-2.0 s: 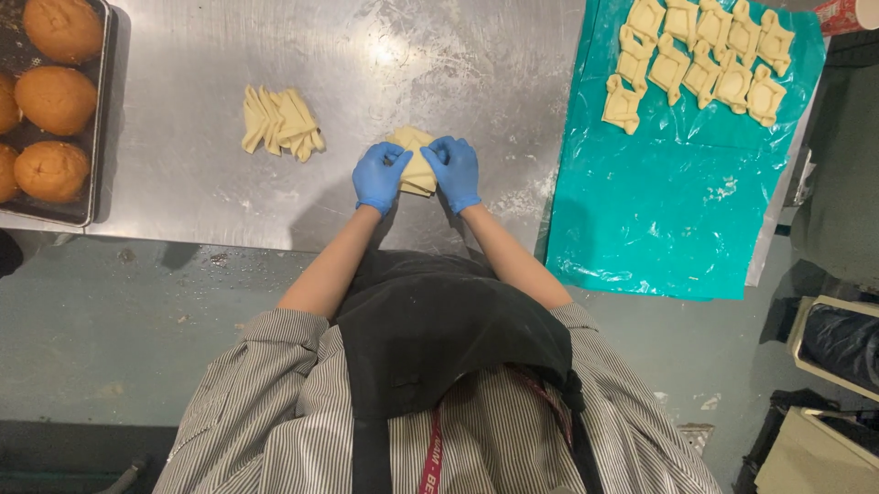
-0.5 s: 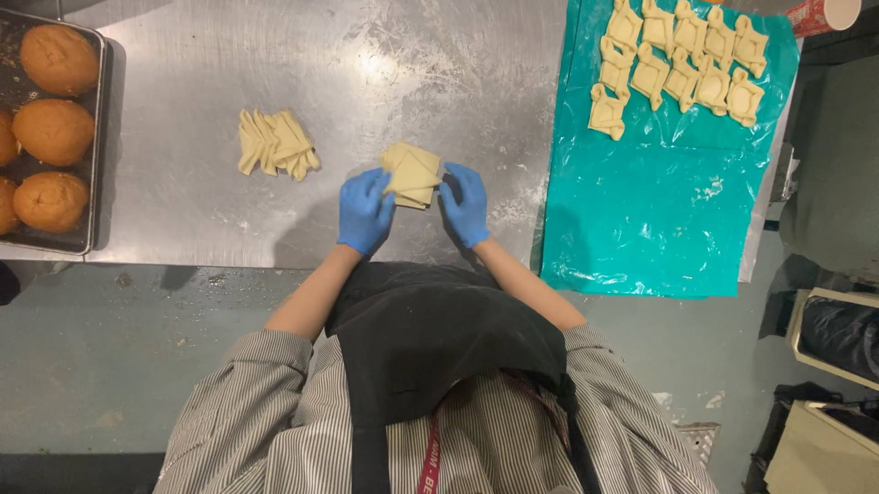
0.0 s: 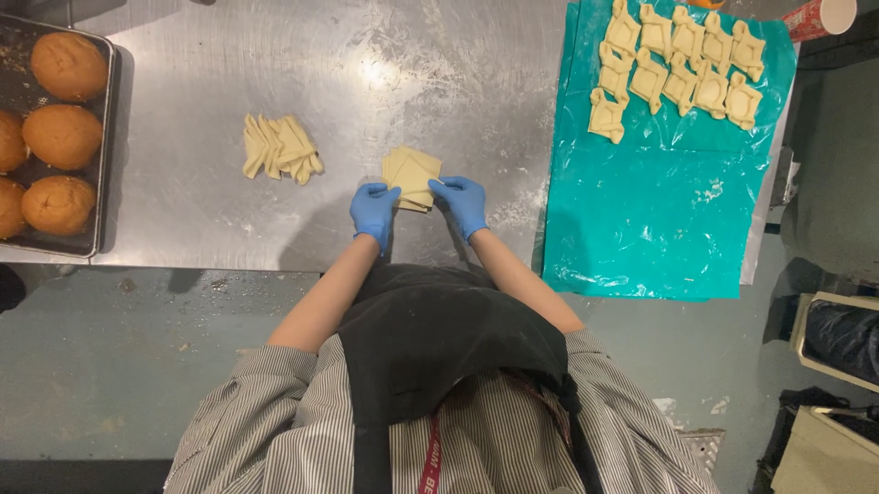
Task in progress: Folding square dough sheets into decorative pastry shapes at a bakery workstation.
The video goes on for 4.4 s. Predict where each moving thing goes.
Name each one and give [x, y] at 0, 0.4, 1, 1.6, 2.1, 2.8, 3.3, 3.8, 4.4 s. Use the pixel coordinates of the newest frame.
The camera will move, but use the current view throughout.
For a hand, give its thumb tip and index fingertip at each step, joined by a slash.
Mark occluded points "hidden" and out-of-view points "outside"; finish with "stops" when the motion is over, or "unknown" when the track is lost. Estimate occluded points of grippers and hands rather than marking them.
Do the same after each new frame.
square dough sheet: [412, 178] [411, 182] [404, 198] [417, 181] [459, 2] hidden hidden hidden hidden
left hand: [398, 188]/[385, 186] [397, 190]/[388, 188] [391, 190]/[408, 193] [405, 188]/[407, 170] [382, 154]/[376, 168] [375, 156]/[369, 169] [392, 176]/[380, 156] [385, 179]/[375, 164] [409, 166]/[410, 154]
right hand: [433, 182]/[435, 183] [429, 183]/[440, 182] [418, 189]/[415, 179] [433, 186]/[433, 173] [470, 7]/outside [476, 113]/[478, 105] [425, 171]/[435, 145] [425, 169]/[428, 152] [440, 162]/[439, 152]

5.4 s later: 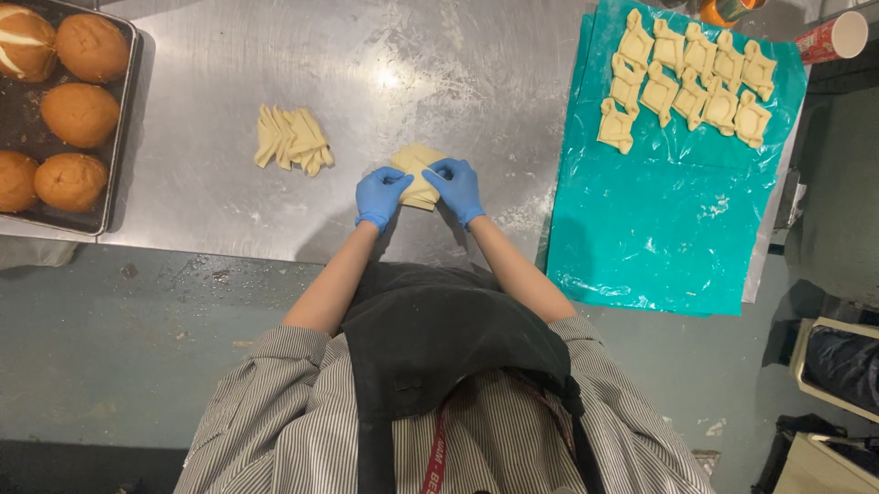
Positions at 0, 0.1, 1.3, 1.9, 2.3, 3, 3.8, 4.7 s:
square dough sheet: [418, 178] [418, 178] [419, 179] [418, 178] [421, 182] outside hidden hidden
square dough sheet: hidden hidden hidden hidden [424, 165] [424, 165] [424, 165] [423, 184]
left hand: [411, 178]/[401, 178] [410, 176]/[401, 177] [415, 216]/[415, 180] [405, 187]/[394, 183] [412, 190]/[416, 184] [392, 175]/[385, 183] [388, 177]/[381, 163] [398, 196]/[407, 189]
right hand: [426, 174]/[433, 171] [424, 172]/[432, 171] [427, 211]/[424, 183] [423, 191]/[431, 175] [439, 192]/[437, 179] outside [452, 165]/[456, 149] [446, 193]/[438, 186]

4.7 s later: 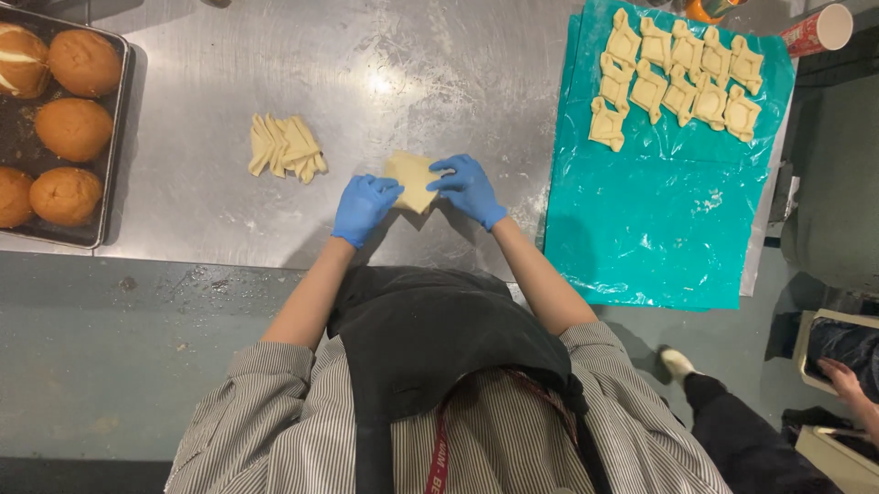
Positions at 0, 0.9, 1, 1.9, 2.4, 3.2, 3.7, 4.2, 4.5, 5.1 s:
square dough sheet: [415, 182] [407, 184] [406, 184] [407, 183] [408, 189] [411, 198] outside hidden hidden hidden
left hand: [391, 197]/[400, 189] [399, 182]/[391, 186] [399, 182]/[391, 187] [414, 220]/[412, 192] [405, 231]/[404, 195] [405, 207]/[402, 193] [396, 180]/[388, 189] [392, 179]/[386, 186] [393, 180]/[384, 163] [405, 167]/[396, 152]
right hand: [439, 192]/[431, 185] [412, 177]/[420, 176] [411, 179]/[420, 174] [418, 185]/[427, 173] [418, 220]/[416, 193] [423, 206]/[425, 195] outside [468, 98]/[466, 91] [427, 173]/[431, 155] [424, 173]/[427, 151]

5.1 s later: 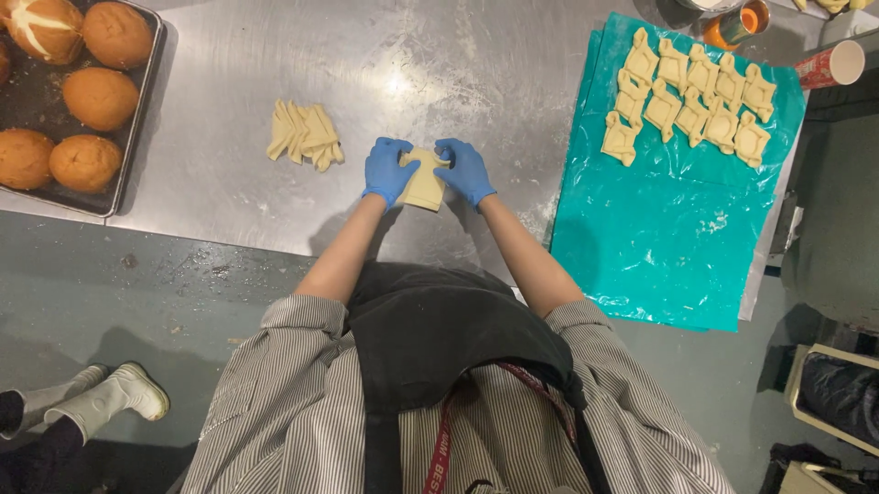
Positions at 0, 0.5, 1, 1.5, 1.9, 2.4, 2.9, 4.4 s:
square dough sheet: [424, 173] [428, 164] [430, 195] [427, 185] [429, 185] [428, 188] [430, 184] [471, 129]
left hand: [417, 163]/[410, 148] [422, 168]/[421, 158] [423, 202]/[421, 197] [422, 181]/[417, 180] [416, 175]/[410, 175] [432, 226]/[432, 190] [433, 226]/[433, 189] [386, 164]/[383, 164]
right hand: [435, 170]/[439, 150] [448, 166]/[447, 157] [436, 205]/[439, 196] [434, 183]/[441, 180] [441, 179]/[448, 177] [447, 185]/[452, 191] [434, 212]/[442, 185] [477, 126]/[478, 123]

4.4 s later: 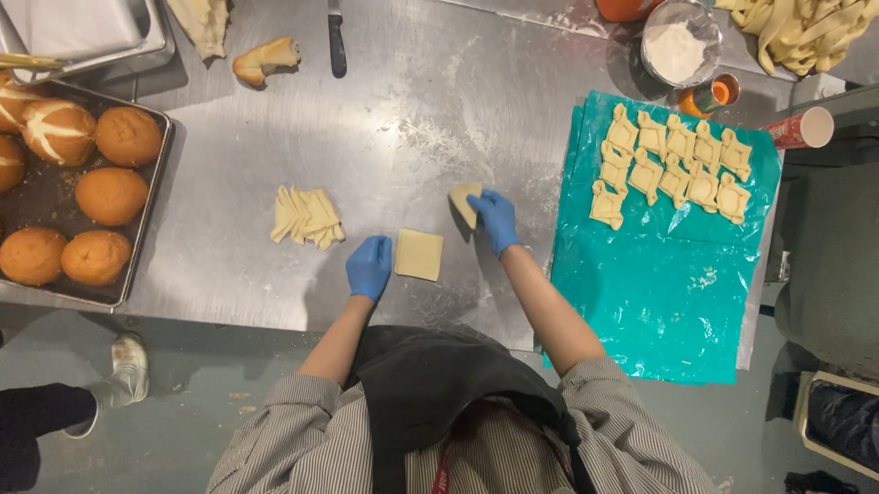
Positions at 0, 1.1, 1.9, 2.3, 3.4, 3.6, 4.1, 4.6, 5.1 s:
left hand: [386, 238]/[383, 237] [406, 250]/[399, 229] [411, 257]/[407, 249] [401, 253]/[406, 245] [414, 284]/[415, 262] [418, 293]/[420, 265] [416, 273]/[413, 256] stops
right hand: [471, 197]/[472, 192] [425, 254]/[431, 237] [430, 251]/[430, 237] [432, 254]/[427, 248] [434, 275]/[424, 261] [432, 279]/[424, 262] [424, 274]/[419, 263] [425, 279]/[419, 254] [424, 274]/[421, 248]

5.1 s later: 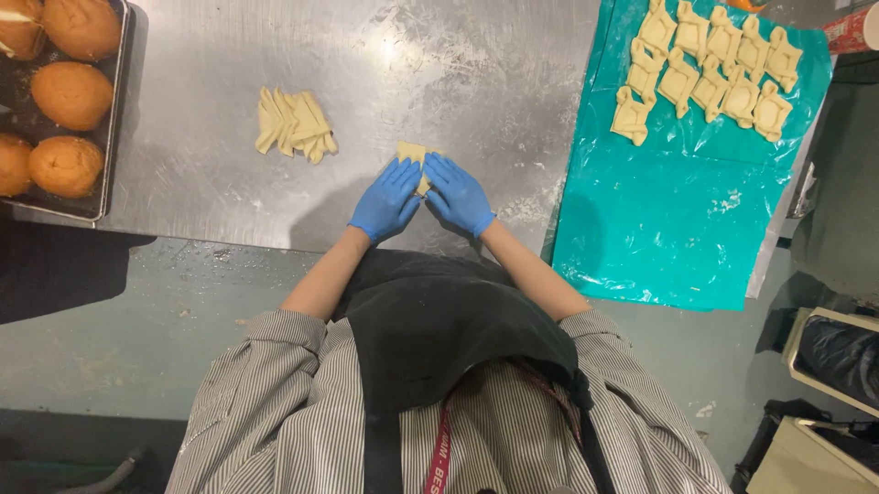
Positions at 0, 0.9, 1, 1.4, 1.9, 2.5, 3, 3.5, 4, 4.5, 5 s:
square dough sheet: [422, 173] [425, 183] [425, 180] [456, 115] hidden hidden hidden hidden hidden hidden hidden
square dough sheet: hidden [422, 160] [422, 160] [422, 160] [422, 160] [420, 165] [415, 170] [420, 190] [416, 181] [416, 172] [417, 171]
left hand: [419, 196]/[418, 166] [417, 187]/[416, 177] [417, 184]/[418, 177] [411, 144]/[395, 123] [417, 170]/[407, 152] [409, 163]/[403, 145] [393, 166]/[381, 147] [402, 181]/[399, 175] [392, 189]/[401, 177] [413, 174]/[407, 170] [409, 166]/[401, 168]
right hand: [428, 192]/[425, 162] [425, 187]/[428, 176] [426, 185]/[428, 176] [461, 123]/[455, 117] outside [431, 167]/[434, 146] [444, 162]/[449, 144] [442, 187]/[448, 173] [431, 198]/[430, 187] [423, 181]/[432, 176] [424, 167]/[432, 167]

